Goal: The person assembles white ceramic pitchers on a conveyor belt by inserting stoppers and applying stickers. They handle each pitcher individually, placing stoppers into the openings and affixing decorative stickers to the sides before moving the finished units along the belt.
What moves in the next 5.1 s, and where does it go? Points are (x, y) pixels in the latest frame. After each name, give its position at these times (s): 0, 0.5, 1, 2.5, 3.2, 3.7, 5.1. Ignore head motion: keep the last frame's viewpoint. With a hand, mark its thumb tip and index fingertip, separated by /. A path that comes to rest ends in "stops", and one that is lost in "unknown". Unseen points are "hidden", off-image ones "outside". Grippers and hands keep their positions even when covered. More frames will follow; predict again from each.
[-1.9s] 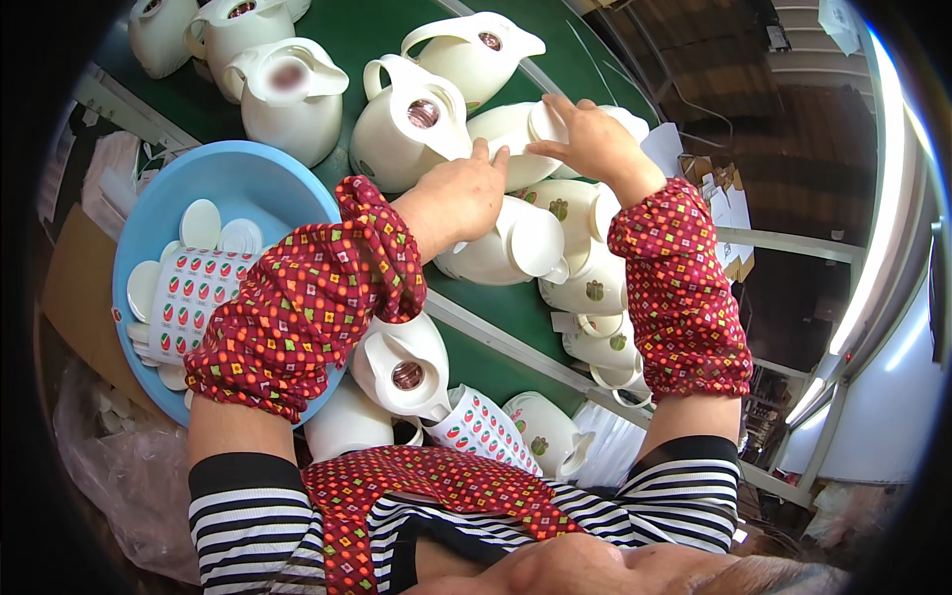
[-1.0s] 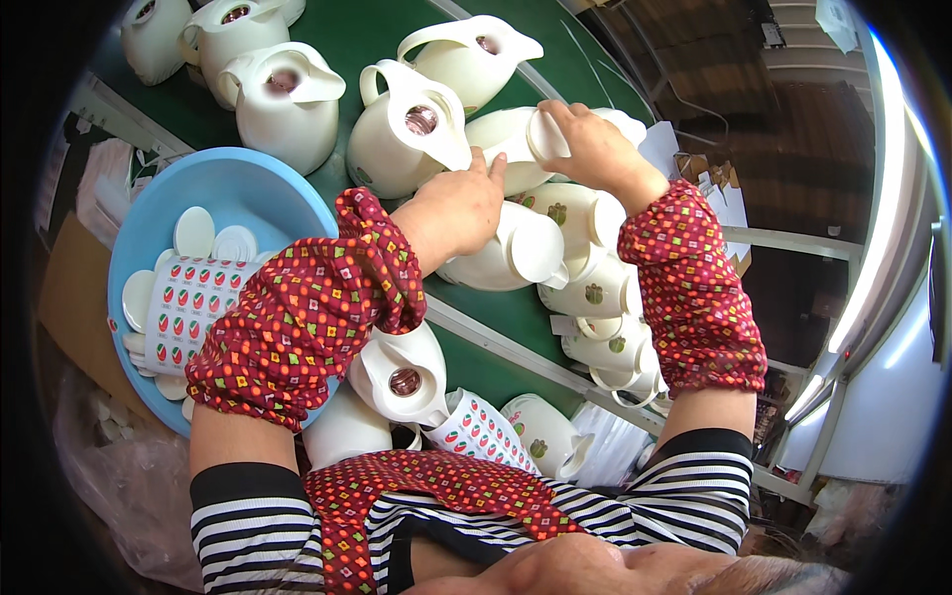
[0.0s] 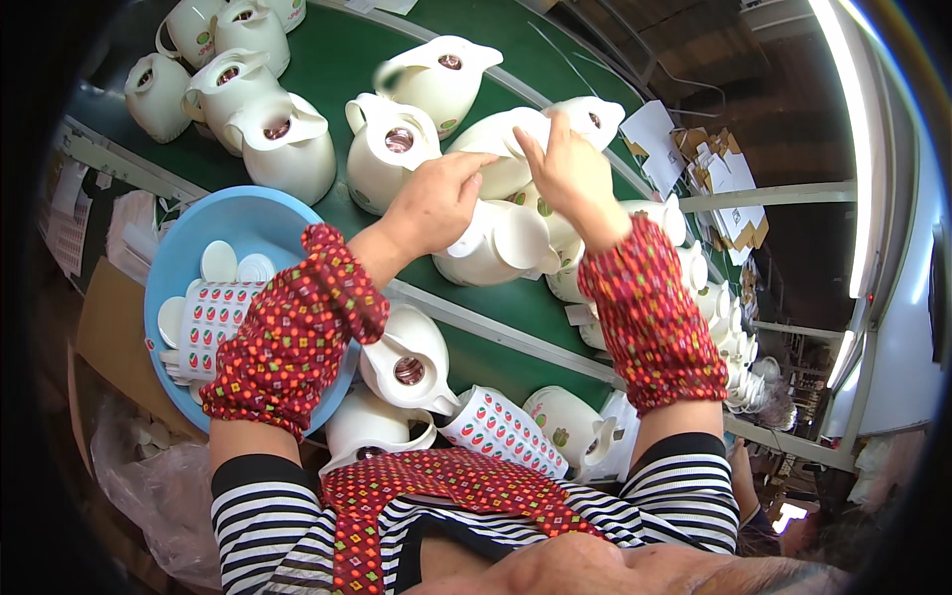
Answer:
white round stopper: hidden (587, 211) (608, 116) (597, 133) (613, 130) hidden hidden
white round stopper: hidden hidden hidden hidden hidden (255, 242) (582, 433)
left hand: (476, 181)/(493, 155) (581, 175)/(589, 160) (575, 180)/(558, 149) (583, 186)/(573, 160) (244, 257)/(231, 239) (267, 274)/(258, 238) (484, 496)/(492, 448)
right hand: (516, 134)/(555, 125) (599, 214)/(573, 208) (608, 136)/(599, 92) (590, 124)/(618, 123) (295, 266)/(276, 258) (259, 256)/(261, 214) (582, 451)/(581, 421)

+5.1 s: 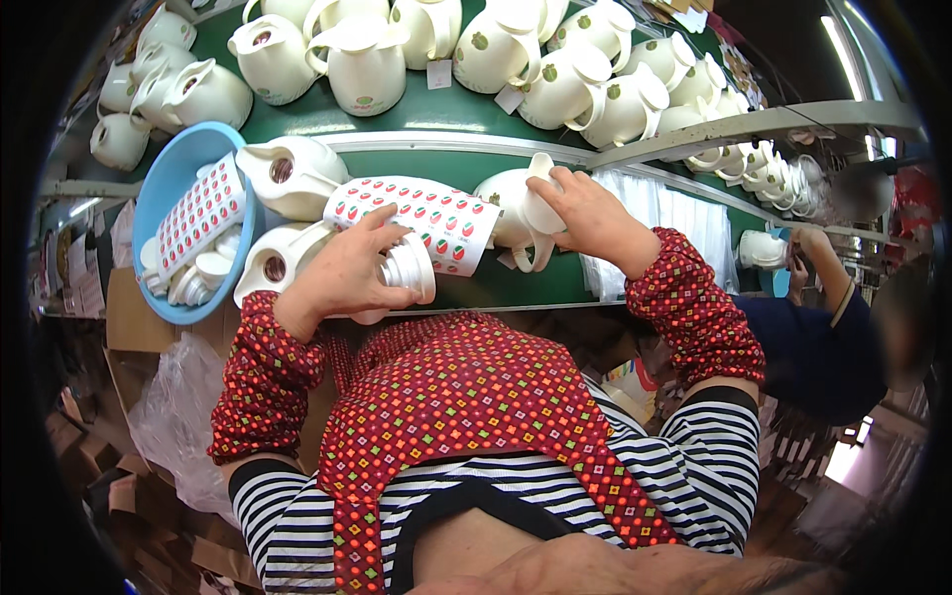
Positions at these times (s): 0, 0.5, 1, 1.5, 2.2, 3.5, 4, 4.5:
sheet of red and green stickers: (424, 220) (420, 217) (360, 118) (418, 118) (347, 146) stops
white round stopper: (411, 269) (405, 263) (397, 167) (380, 86) (411, 145) (546, 297) stops
white round stopper: (366, 309) (358, 298) (358, 233) (361, 149) (383, 211) hidden hidden hidden
left hand: (408, 295)/(404, 234) (399, 294)/(400, 231) (398, 201)/(385, 132) (391, 94)/(380, 91) (417, 166)/(385, 128) (530, 298)/(541, 271) (531, 299)/(540, 273) (528, 304)/(536, 277)
right hand: (562, 234)/(530, 186) (582, 223)/(530, 194) (552, 236)/(550, 178) (581, 212)/(532, 212) (569, 214)/(529, 220) (562, 220)/(559, 166) (548, 213)/(532, 165) (554, 233)/(533, 178)

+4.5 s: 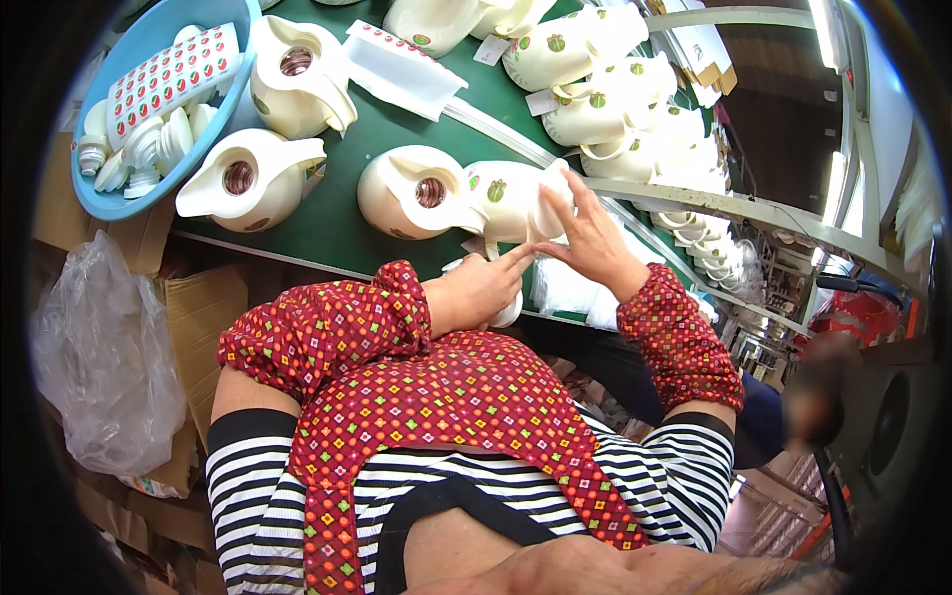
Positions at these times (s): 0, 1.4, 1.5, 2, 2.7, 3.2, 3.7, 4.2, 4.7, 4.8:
white pitcher with leaf decal: (414, 192) (414, 192) (414, 192) (420, 194) (424, 190) (427, 189) (426, 188) (425, 185) (450, 160) (437, 149)
white round stopper: (552, 204) (576, 198) (576, 198) hidden hidden hidden hidden hidden hidden hidden
white round stopper: (506, 306) (493, 259) (487, 262) (453, 192) (455, 186) (455, 185) (458, 178) (458, 185) (483, 138) (482, 133)
left hand: (489, 302)/(505, 278) (495, 289)/(512, 213) (486, 292)/(505, 215) (420, 229)/(412, 142) (429, 219)/(422, 145) (429, 216)/(422, 144) (428, 211)/(422, 140) (431, 210)/(425, 138) (430, 170)/(434, 115) (431, 196)/(419, 165)
right hand: (541, 240)/(547, 183) (503, 253)/(494, 218) (488, 266)/(484, 227) (470, 219)/(437, 159) (477, 219)/(429, 178) (491, 203)/(434, 196) (472, 216)/(465, 148) (465, 210)/(469, 156) (464, 155)/(521, 137) (463, 159)/(514, 130)

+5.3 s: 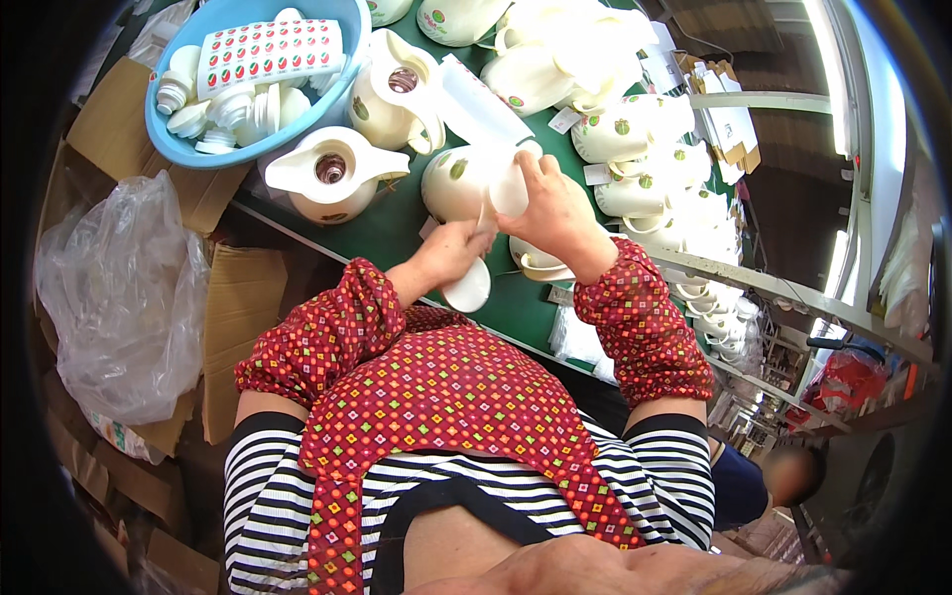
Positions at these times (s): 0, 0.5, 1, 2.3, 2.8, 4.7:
white pitcher with leaf decal: (469, 184) (485, 184) (489, 185) (494, 181) (486, 179) (523, 177)
white pitcher with leaf decal: (333, 176) (333, 176) (333, 176) (333, 176) (333, 176) (381, 158)
white round stopper: (510, 186) (540, 202) (546, 194) (548, 196) (537, 186) hidden
white round stopper: (466, 284) (466, 289) (473, 294) (472, 289) (461, 274) (393, 145)
left hand: (490, 236)/(487, 246) (497, 230)/(485, 214) (504, 230)/(488, 216) (510, 227)/(492, 214) (494, 216)/(477, 208) (397, 190)/(353, 122)
right hand: (505, 217)/(520, 163) (555, 226)/(538, 176) (549, 226)/(552, 160) (546, 227)/(565, 164) (531, 219)/(532, 162) (431, 150)/(374, 131)

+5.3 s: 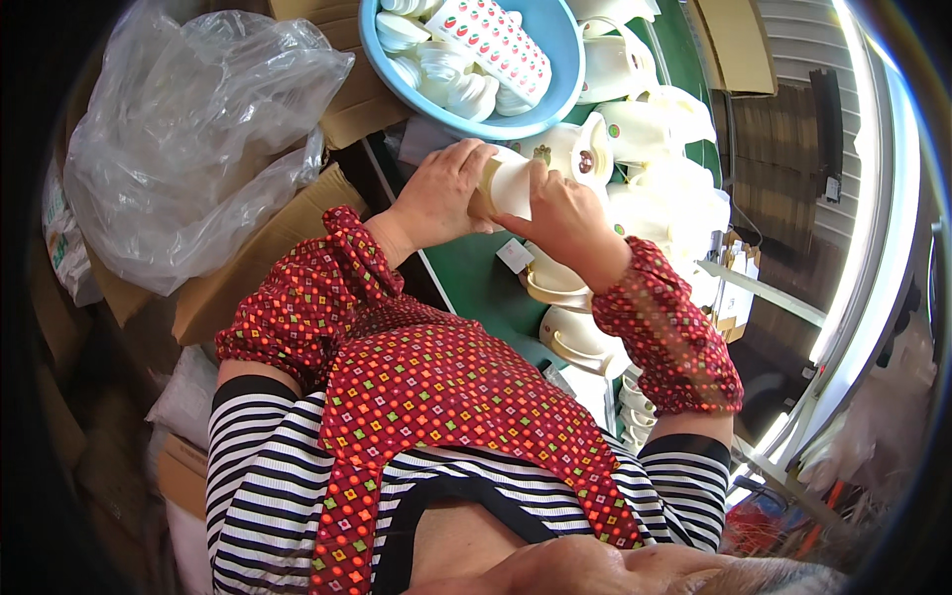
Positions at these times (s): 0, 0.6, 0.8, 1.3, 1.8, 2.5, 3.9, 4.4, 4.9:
white pitcher with leaf decal: (585, 342) (585, 342) (585, 342) (585, 342) (585, 342) (585, 342) (595, 330) (599, 338) (634, 339)
white pitcher with leaf decal: (556, 277) (556, 277) (556, 277) (556, 277) (559, 262) (578, 247) (542, 282) (554, 317) (605, 326)
white pitcher with leaf decal: (498, 186) (479, 180) (468, 170) (479, 177) (440, 145) (412, 179) (576, 214) (742, 230) (741, 244)
white round stopper: hidden hidden hidden (633, 353) (633, 353) (633, 353) (615, 343) (622, 350) (658, 347)
white round stopper: hidden hidden (610, 283) (610, 283) (601, 277) (631, 252) (566, 294) (575, 333) (629, 336)
white round stopper: (513, 189) (492, 177) (481, 164) (476, 158) (433, 127) (404, 117) (625, 199) (785, 221) (759, 231)
left hand: (487, 226)/(496, 152) (484, 215)/(478, 147) (476, 203)/(467, 146) (443, 189)/(436, 139) (485, 140)/(491, 141) (392, 124)/(411, 138) (571, 213)/(551, 225) (748, 235)/(731, 235) (740, 244)/(731, 242)
right hand: (508, 233)/(536, 178) (467, 191)/(517, 171) (461, 177)/(508, 163) (470, 254)/(507, 235) (514, 270)/(508, 259) (573, 248)/(560, 236) (524, 309)/(530, 313) (520, 324)/(536, 323) (570, 328)/(581, 331)

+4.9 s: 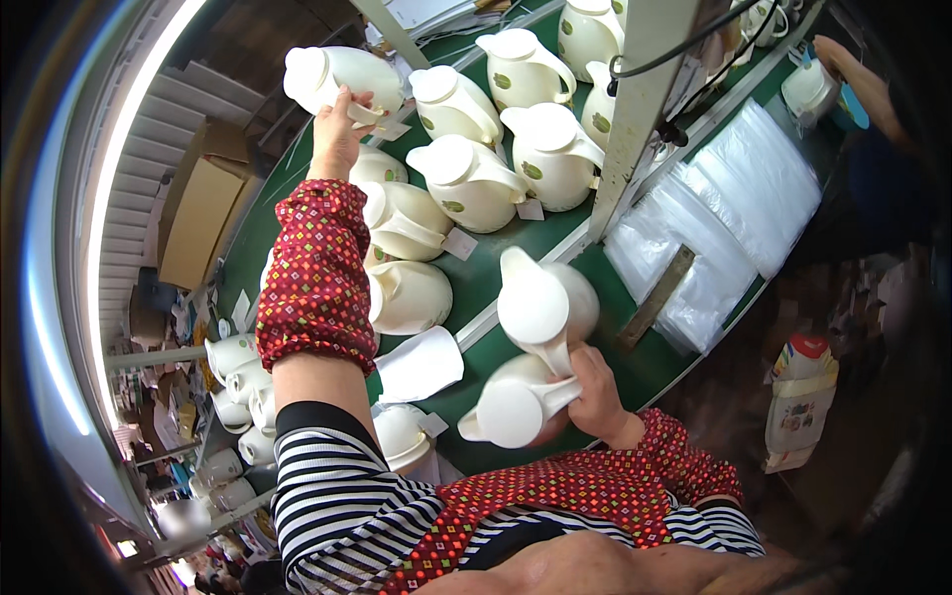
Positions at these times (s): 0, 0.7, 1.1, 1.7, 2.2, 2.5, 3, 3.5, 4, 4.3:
white pitcher with leaf decal: (546, 305) (525, 205) stops
white pitcher with leaf decal: (521, 402) (483, 293) (483, 296) (480, 246) (452, 257) stops
white pitcher with leaf decal: (345, 82) (352, 167) (352, 167) (352, 167) (352, 167) (352, 167) hidden hidden hidden hidden
white pitcher with leaf decal: (406, 297) (406, 297) (406, 292) (402, 335) (444, 352) (437, 366) (390, 315) (395, 327) stops
sheet of red and green stickers: (419, 366) (419, 366) (419, 366) (419, 366) (419, 366) (419, 366) (425, 374) (447, 361) (443, 422) (489, 464)
white round stopper: (533, 308) (522, 191) stops
white round stopper: (510, 414) (474, 292) (472, 297) (472, 231) (435, 246) stops
white round stopper: (306, 77) (368, 96) (368, 96) hidden hidden hidden hidden hidden hidden hidden
left hand: (344, 87)/(355, 97) (391, 121)/(388, 133) (396, 331)/(381, 256) (379, 375)/(391, 346) (469, 432)/(486, 419) (487, 437)/(503, 422) (434, 397)/(419, 391) (434, 378)/(440, 373) (418, 460)/(390, 441) (458, 497)/(438, 472)
right hand: (557, 378)/(560, 356) (526, 268)/(533, 261) (532, 270)/(552, 242) (461, 286)/(511, 259) (464, 327)/(475, 304) (459, 380)/(428, 377) (420, 279)/(427, 266) (455, 388)/(449, 356) (465, 436)/(460, 428) (473, 490)/(479, 479)

